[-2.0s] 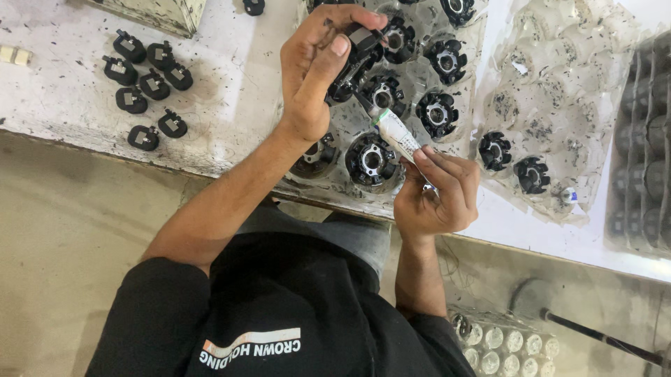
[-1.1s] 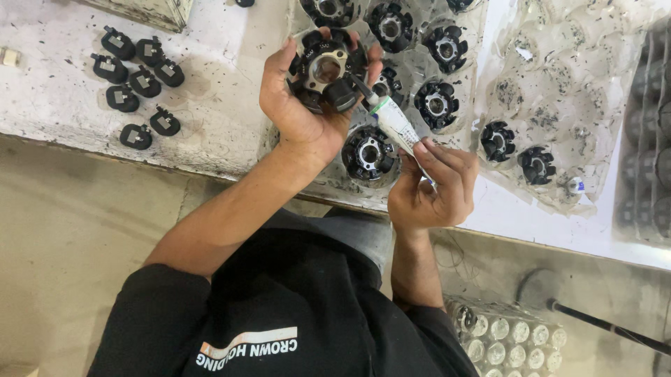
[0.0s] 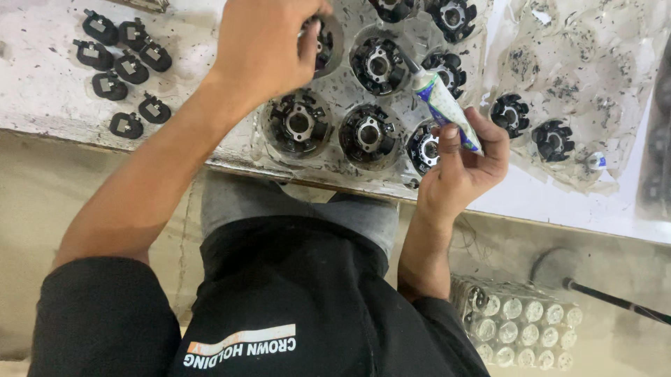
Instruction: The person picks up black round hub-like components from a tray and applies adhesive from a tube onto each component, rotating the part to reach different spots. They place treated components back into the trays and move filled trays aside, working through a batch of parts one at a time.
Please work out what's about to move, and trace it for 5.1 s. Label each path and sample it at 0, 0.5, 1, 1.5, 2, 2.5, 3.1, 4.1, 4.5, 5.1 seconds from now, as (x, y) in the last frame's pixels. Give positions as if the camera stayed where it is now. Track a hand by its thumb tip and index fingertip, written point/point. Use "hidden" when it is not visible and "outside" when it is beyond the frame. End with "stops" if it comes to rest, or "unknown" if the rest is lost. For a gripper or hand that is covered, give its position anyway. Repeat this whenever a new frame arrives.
adhesive tube: (445, 108) (439, 103) (410, 100) (393, 111) (388, 109) (389, 112) (392, 108) (475, 127) (470, 129) (420, 121)
black round stator hub: (317, 44) (303, 40) stops
black round stator hub: (298, 123) (304, 128) outside (302, 23) (299, 25) (284, 18) (295, 42) (313, 130) (308, 137) (308, 137)
black round stator hub: (379, 65) (379, 65) (379, 65) (379, 65) (379, 65) (379, 65) (379, 65) (379, 65) (384, 63) (307, 11)
left hand: (306, 44)/(315, 34) (302, 164)/(291, 133) outside (298, 6)/outside (303, 4)/outside (260, 2)/outside (267, 25)/(309, 10) (324, 106)/(327, 95) (395, 92)/(378, 61) outside
right hand: (450, 126)/(472, 119) (443, 126)/(456, 109) (417, 120)/(441, 112) (397, 127)/(416, 132) (403, 123)/(412, 128) (398, 124)/(414, 130) (399, 122)/(418, 130) (481, 145)/(504, 148) (482, 149)/(497, 139) (422, 139)/(447, 136)

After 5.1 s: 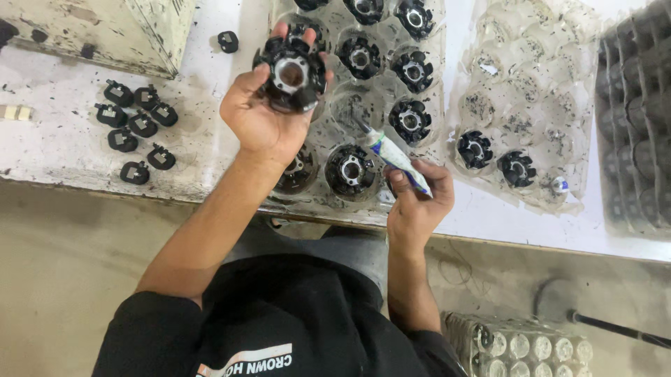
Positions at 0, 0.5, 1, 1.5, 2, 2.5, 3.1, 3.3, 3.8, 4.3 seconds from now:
adhesive tube: (394, 157) (386, 177) (382, 174) (382, 174) (393, 170) (388, 172) (459, 166) (480, 170) (454, 169) (419, 155)
black round stator hub: (290, 74) (321, 103) (323, 109) (321, 110) (313, 112) (315, 118) (364, 99) (360, 119) stops
black round stator hub: (351, 171) (351, 171) (351, 171) (351, 171) (351, 171) (351, 171) (351, 171) (351, 171) (349, 179) (286, 67)
left hand: (259, 67)/(286, 30) (312, 99)/(338, 72) (323, 106)/(344, 88) (317, 98)/(340, 84) (278, 94)/(315, 77) (283, 95)/(318, 86) (368, 70)/(374, 78) (364, 94)/(375, 86) (362, 208)/(354, 180) (256, 79)/(278, 39)
right hand: (398, 173)/(419, 169) (385, 188)/(407, 198) (391, 184)/(404, 193) (391, 185)/(405, 195) (395, 180)/(416, 193) (392, 181)/(410, 193) (466, 184)/(490, 192) (485, 189)/(509, 197) (470, 187)/(486, 182) (423, 174)/(443, 162)

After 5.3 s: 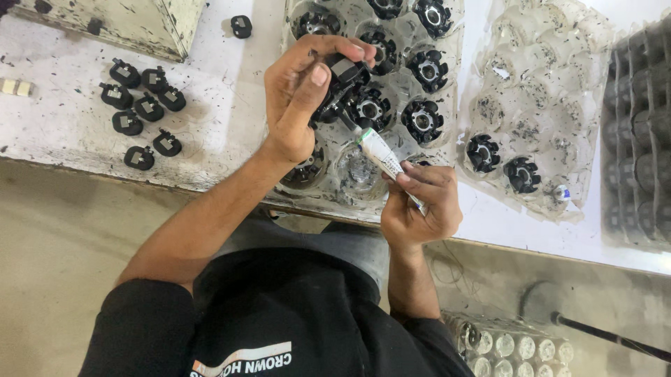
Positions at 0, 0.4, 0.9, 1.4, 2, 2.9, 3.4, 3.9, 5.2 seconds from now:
adhesive tube: (383, 156) (385, 160) (393, 157) (389, 160) (507, 187) (466, 162) (388, 143) (380, 155) (381, 157)
black round stator hub: (335, 86) (336, 89) (329, 101) (326, 106) (365, 183) (362, 171) stops
black round stator hub: (419, 164) (419, 164) (419, 164) (419, 164) (419, 164) (404, 101) (356, 79) (346, 90) (323, 97)
left hand: (321, 71)/(354, 57) (313, 65)/(348, 54) (292, 77)/(329, 69) (290, 83)/(327, 79) (371, 173)/(383, 162) (368, 110)/(375, 83) (320, 55)/(352, 42) (317, 73)/(348, 59) (282, 76)/(317, 67)
right hand: (397, 171)/(407, 181) (396, 171)/(407, 183) (397, 167)/(417, 180) (394, 170)/(413, 182) (512, 206)/(534, 216) (466, 177)/(487, 173) (391, 155)/(413, 163) (390, 165)/(404, 176) (388, 166)/(405, 182)

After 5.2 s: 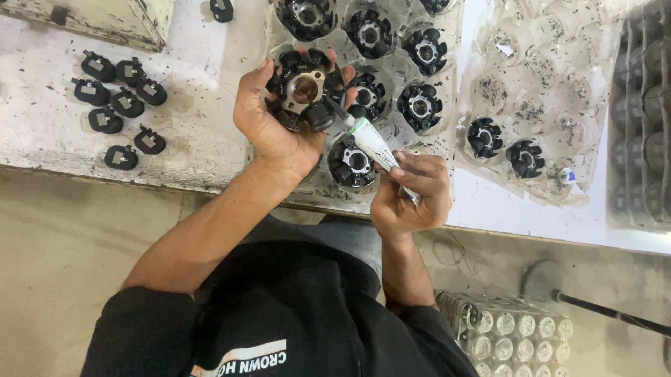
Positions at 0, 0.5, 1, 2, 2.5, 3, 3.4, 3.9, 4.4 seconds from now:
adhesive tube: (375, 147) (379, 147) (494, 208) (471, 173) (409, 151) (380, 154) (376, 151) (380, 152) (395, 151)
black round stator hub: (304, 89) (308, 89) (435, 159) (422, 166) stops
black round stator hub: (419, 106) (419, 106) (419, 106) (435, 115) (322, 51) (324, 78) (325, 78) (329, 79) (325, 87)
left hand: (263, 63)/(302, 52) (269, 62)/(308, 56) (440, 149)/(445, 144) (446, 129)/(426, 108) (299, 61)/(321, 16) (302, 53)/(333, 37) (312, 60)/(340, 40) (311, 53)/(343, 37) (281, 54)/(324, 50)
right hand: (383, 156)/(400, 173) (391, 161)/(409, 173) (496, 220)/(517, 235) (477, 193)/(489, 190) (406, 164)/(435, 168) (383, 166)/(407, 180) (393, 164)/(399, 176) (395, 163)/(406, 181) (394, 162)/(417, 178)

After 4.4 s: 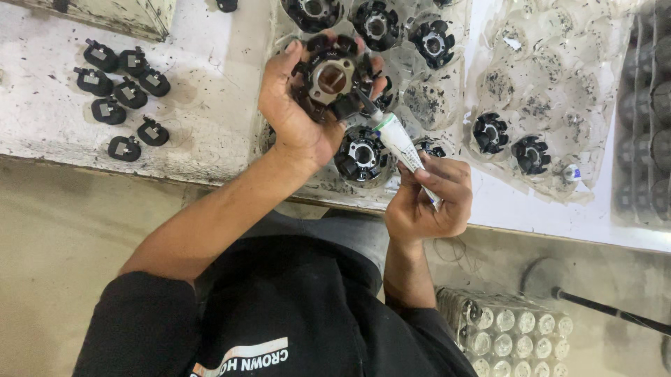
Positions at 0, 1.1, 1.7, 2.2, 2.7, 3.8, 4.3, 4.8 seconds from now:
adhesive tube: (402, 146) (502, 200) (514, 208) (469, 166) (413, 130) (358, 127) (358, 128) (362, 132)
black round stator hub: (332, 79) (371, 90) (427, 100) stops
black round stator hub: (312, 7) hidden hidden (307, 1) outside (298, 45) (306, 57) (293, 50)
left hand: (288, 45)/(332, 41) (354, 55)/(377, 62) (465, 54)/(460, 44) (331, 20)/(302, 6) (301, 24)/outside (264, 23)/outside (282, 36)/(312, 9) (243, 18)/outside
right hand: (400, 157)/(424, 173) (504, 209)/(525, 231) (517, 220)/(536, 238) (475, 187)/(492, 187) (424, 149)/(437, 141) (367, 140)/(385, 155) (375, 139)/(384, 156) (372, 143)/(390, 159)

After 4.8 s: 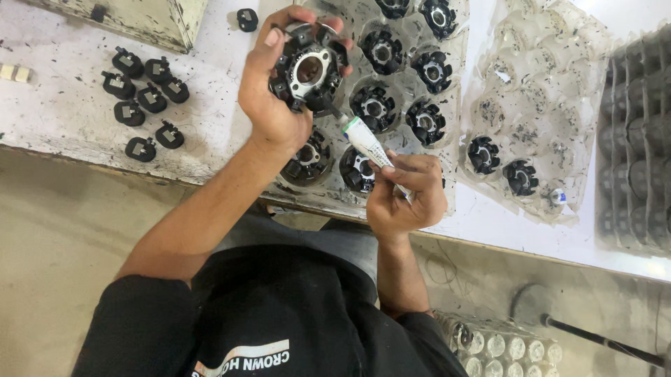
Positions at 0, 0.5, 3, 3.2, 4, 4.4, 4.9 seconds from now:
adhesive tube: (368, 146) (374, 142) (430, 178) (448, 163) (394, 144) stops
black round stator hub: (308, 69) (312, 81) (332, 34) (332, 34) hidden hidden hidden
black round stator hub: hidden hidden hidden (355, 5) (351, 63) (355, 71) (357, 73)
left hand: (271, 38)/(312, 24) (273, 52)/(312, 44) unknown
right hand: (376, 156)/(393, 171) (381, 154)/(397, 171) (429, 190)/(447, 203) (448, 182)/(459, 196) (394, 155)/(419, 184) stops

